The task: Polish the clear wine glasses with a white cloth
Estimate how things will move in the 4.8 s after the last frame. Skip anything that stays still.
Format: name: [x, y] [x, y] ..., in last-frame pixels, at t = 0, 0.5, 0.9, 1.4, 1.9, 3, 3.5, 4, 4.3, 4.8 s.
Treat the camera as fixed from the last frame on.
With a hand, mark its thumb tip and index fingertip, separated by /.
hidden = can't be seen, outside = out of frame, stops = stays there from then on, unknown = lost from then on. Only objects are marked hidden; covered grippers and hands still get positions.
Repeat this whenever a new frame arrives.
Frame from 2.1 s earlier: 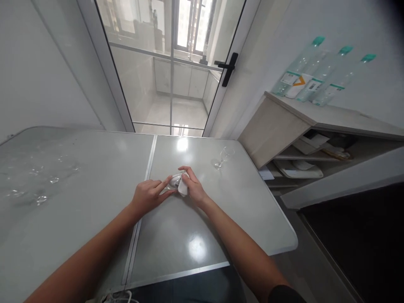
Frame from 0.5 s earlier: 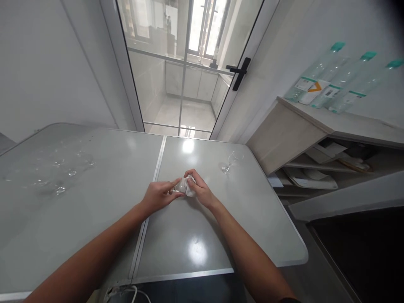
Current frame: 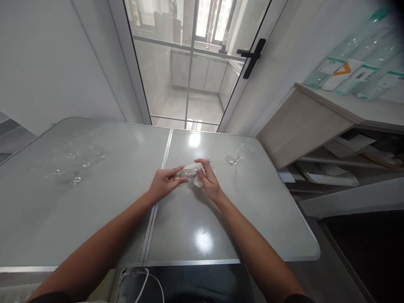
white cloth: [196, 173] [197, 178] [201, 169] [197, 177] hidden [201, 167] [196, 178] [198, 164] [198, 175] [197, 163]
clear wine glass: [188, 173] [190, 178] [193, 173] [189, 179] [191, 166] [191, 169] [191, 181] [189, 174] [192, 181] [187, 170]
left hand: [186, 180]/[185, 169] [190, 180]/[189, 172] [188, 178]/[187, 177] [186, 185]/[186, 185] [184, 172]/[180, 181] [185, 173]/[180, 182] [186, 185]/[185, 187] [184, 176]/[179, 184] [187, 185]/[184, 187] [184, 174]/[179, 184]
right hand: [197, 171]/[193, 165] [195, 174]/[193, 173] [204, 169]/[201, 164] [198, 169]/[194, 172] unknown

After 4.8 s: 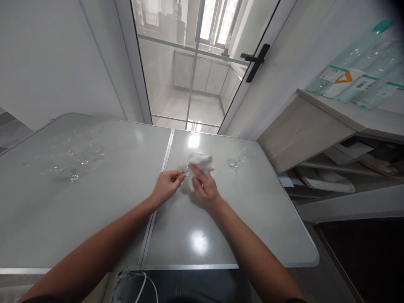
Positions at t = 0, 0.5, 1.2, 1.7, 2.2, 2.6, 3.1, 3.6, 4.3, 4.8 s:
white cloth: [199, 165] [202, 183] [199, 178] [193, 168] [201, 181] [194, 177] [188, 185] [190, 179] [188, 180] [187, 180]
clear wine glass: [189, 173] [196, 176] [196, 183] [188, 176] [197, 175] [191, 172] [184, 171] [182, 172] [179, 171] [177, 171]
left hand: [186, 176]/[179, 186] [191, 183]/[186, 189] [190, 187]/[186, 190] [190, 179]/[185, 187] [193, 182]/[187, 190] [190, 177]/[189, 176] [186, 176]/[185, 162] [184, 176]/[180, 163] [181, 171]/[180, 160] [177, 171]/[179, 160]
right hand: [195, 178]/[190, 169] [207, 166]/[198, 165] [199, 172]/[193, 175] [194, 179]/[187, 177] [213, 163]/[200, 161] [200, 169]/[193, 165] [188, 177]/[182, 179] [185, 184]/[189, 173] [184, 182]/[184, 180] [184, 182]/[184, 179]

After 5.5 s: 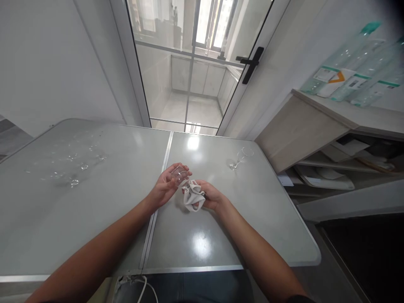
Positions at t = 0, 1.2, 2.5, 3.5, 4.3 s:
white cloth: [193, 196] [203, 177] [213, 194] [217, 173] [194, 185]
clear wine glass: [181, 177] [185, 186] [186, 170] [228, 157] [224, 161]
left hand: [176, 180]/[183, 166] [190, 201]/[188, 180] [186, 179]/[178, 153] [179, 170]/[183, 168] [193, 185]/[190, 176]
right hand: [190, 191]/[188, 191] [197, 178]/[198, 175] [190, 201]/[184, 183] [219, 179]/[221, 167] [200, 179]/[194, 179]

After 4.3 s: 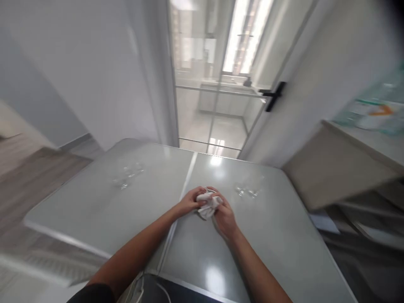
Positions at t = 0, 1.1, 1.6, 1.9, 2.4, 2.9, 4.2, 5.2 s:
white cloth: [208, 205] hidden hidden hidden [195, 219] hidden hidden [199, 228]
clear wine glass: [117, 181] [117, 181] [116, 191] [137, 198] [181, 229] hidden [198, 206] [192, 221]
left hand: [207, 204]/[206, 196] [130, 193]/[105, 189] [123, 187]/[117, 185] [145, 199]/[139, 191] [178, 240]/[178, 222] [182, 257]/[179, 251] [197, 212]/[196, 202] [193, 228]/[190, 217]

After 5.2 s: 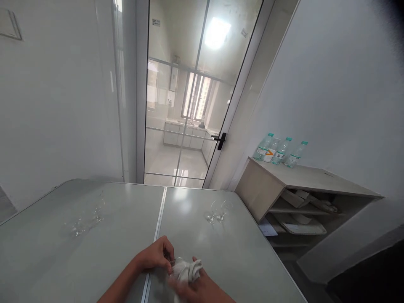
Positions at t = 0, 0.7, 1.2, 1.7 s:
white cloth: [186, 272] [190, 267] [195, 247] [194, 244]
clear wine glass: [177, 267] [180, 265] [185, 247] [184, 241]
left hand: [177, 278]/[170, 267] [183, 273]/[176, 265] [184, 257]/[175, 252] [180, 251]/[175, 247]
right hand: [180, 298]/[175, 270] [187, 288]/[179, 268] [193, 243]/[190, 234] [191, 240]/[188, 234]

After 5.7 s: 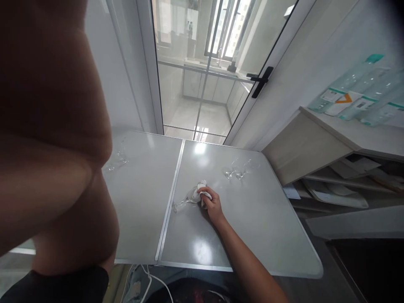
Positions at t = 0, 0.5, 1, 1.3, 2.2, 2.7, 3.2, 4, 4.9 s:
white cloth: [201, 194] [202, 194] [205, 192] [211, 188] [206, 186] [205, 194] [213, 187] [199, 181] [208, 185]
clear wine glass: [188, 200] [190, 201] [193, 197] [200, 189] [197, 187] [197, 194] [204, 192] [208, 191] [204, 192]
right hand: [203, 195]/[200, 194] [203, 195]/[199, 194] [206, 191]/[205, 189] [211, 187]/[209, 186] [205, 192]/[199, 180] [203, 208]/[192, 197] [211, 190]/[206, 184] [223, 178]/[207, 177] [209, 186]/[202, 186]

